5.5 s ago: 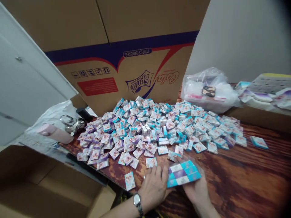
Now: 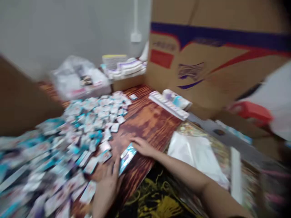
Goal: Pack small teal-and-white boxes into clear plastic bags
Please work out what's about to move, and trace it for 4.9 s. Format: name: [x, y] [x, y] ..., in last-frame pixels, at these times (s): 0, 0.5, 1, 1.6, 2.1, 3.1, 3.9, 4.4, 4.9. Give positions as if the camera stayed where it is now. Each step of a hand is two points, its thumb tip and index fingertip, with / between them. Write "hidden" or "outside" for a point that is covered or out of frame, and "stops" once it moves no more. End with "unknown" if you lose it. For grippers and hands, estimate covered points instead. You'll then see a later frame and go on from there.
clear plastic bag of small boxes: [127, 157] [126, 160] [125, 159] [124, 157] [124, 157] [123, 155] [122, 154] [119, 166] [127, 158]
left hand: [119, 173]/[118, 159] [113, 178]/[117, 161] [116, 176]/[118, 161] [117, 175]/[118, 159] [119, 177]/[118, 159] [121, 173]/[116, 157] [119, 169]/[116, 155] [112, 165]/[113, 152] [120, 156]/[122, 149]
right hand: [130, 144]/[127, 141] [134, 142]/[130, 140] [136, 147]/[133, 147] [134, 157]/[130, 149] [137, 159]/[133, 159] [131, 179]/[129, 180] [124, 191]/[120, 193] [140, 168]/[133, 167] [147, 160]/[145, 155]

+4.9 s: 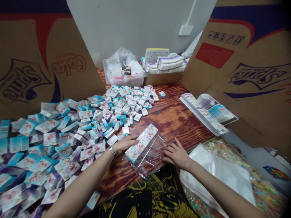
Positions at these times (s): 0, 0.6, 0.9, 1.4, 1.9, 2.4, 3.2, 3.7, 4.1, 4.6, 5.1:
clear plastic bag of small boxes: [144, 147] [147, 140] [147, 138] [143, 137] [143, 137] [142, 139] [139, 137] [138, 136] [139, 134] [142, 139] [143, 140]
left hand: [139, 142]/[142, 137] [142, 137]/[143, 129] [147, 150]/[145, 137] [139, 149]/[143, 142] [142, 153]/[145, 147] [145, 157]/[147, 154] [142, 158]/[144, 151] [135, 153]/[139, 149] [136, 151]/[138, 149] [134, 137]/[135, 129] [139, 134]/[140, 132]
right hand: [163, 159]/[162, 152] [156, 153]/[153, 147] [152, 151]/[150, 143] [153, 150]/[148, 141] [153, 152]/[148, 146] [144, 153]/[140, 151] [145, 152]/[142, 145] [155, 136]/[152, 131] [156, 142]/[153, 137] [150, 140]/[152, 129] [147, 137]/[151, 128]

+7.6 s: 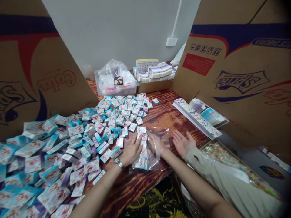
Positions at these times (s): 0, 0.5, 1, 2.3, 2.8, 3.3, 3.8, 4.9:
clear plastic bag of small boxes: [145, 150] [143, 150] [144, 150] [141, 142] [143, 142] [140, 144] stops
small stack of teal-and-white boxes: hidden hidden hidden hidden hidden [114, 163] [110, 165] [112, 172]
left hand: [142, 146]/[142, 135] [140, 146]/[138, 136] [141, 148]/[139, 137] [142, 148]/[142, 136] [138, 152]/[138, 139] [107, 173]/[107, 162] [106, 170]/[103, 159] [101, 156]/[104, 146]

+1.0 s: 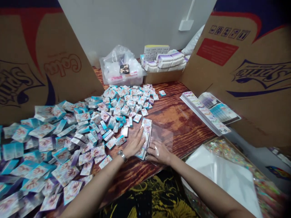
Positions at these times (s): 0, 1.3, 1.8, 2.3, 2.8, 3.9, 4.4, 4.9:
clear plastic bag of small boxes: [148, 140] [145, 132] [148, 132] [144, 134] stops
small stack of teal-and-white boxes: hidden hidden hidden [122, 149] [121, 149] [124, 155] [124, 144] [119, 158]
left hand: [145, 138]/[143, 128] [146, 139]/[147, 127] [142, 141]/[143, 129] [112, 158]/[112, 149] [111, 156]/[109, 146] [107, 142]/[109, 134] [105, 157]/[104, 147] [109, 161]/[109, 151]
right hand: [146, 155]/[144, 152] [148, 138]/[147, 133] [154, 149]/[150, 144] [119, 145]/[114, 144] [117, 153]/[114, 151] [120, 163]/[108, 152] [115, 150]/[112, 138] [113, 164]/[113, 147]

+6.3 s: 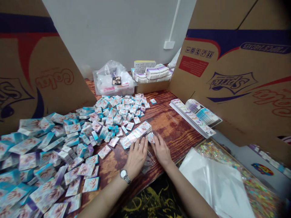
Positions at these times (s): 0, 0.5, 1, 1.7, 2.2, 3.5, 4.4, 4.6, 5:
small purple-and-white boxes: hidden hidden hidden hidden hidden [89, 183] [101, 174] [101, 172] [134, 172]
left hand: [141, 151]/[148, 141] [141, 151]/[148, 140] [153, 165]/[157, 156] [156, 170]/[155, 158] [151, 173]/[152, 167] [84, 195]/[88, 185] [96, 178]/[97, 166] [94, 178]/[95, 167] [118, 179]/[122, 174]
right hand: [153, 143]/[153, 136] [155, 142]/[152, 137] [155, 145]/[150, 139] [157, 147]/[152, 142] [156, 150]/[153, 151] [97, 176]/[88, 165] [110, 177]/[98, 170] [110, 174]/[97, 171] [138, 181]/[133, 166]

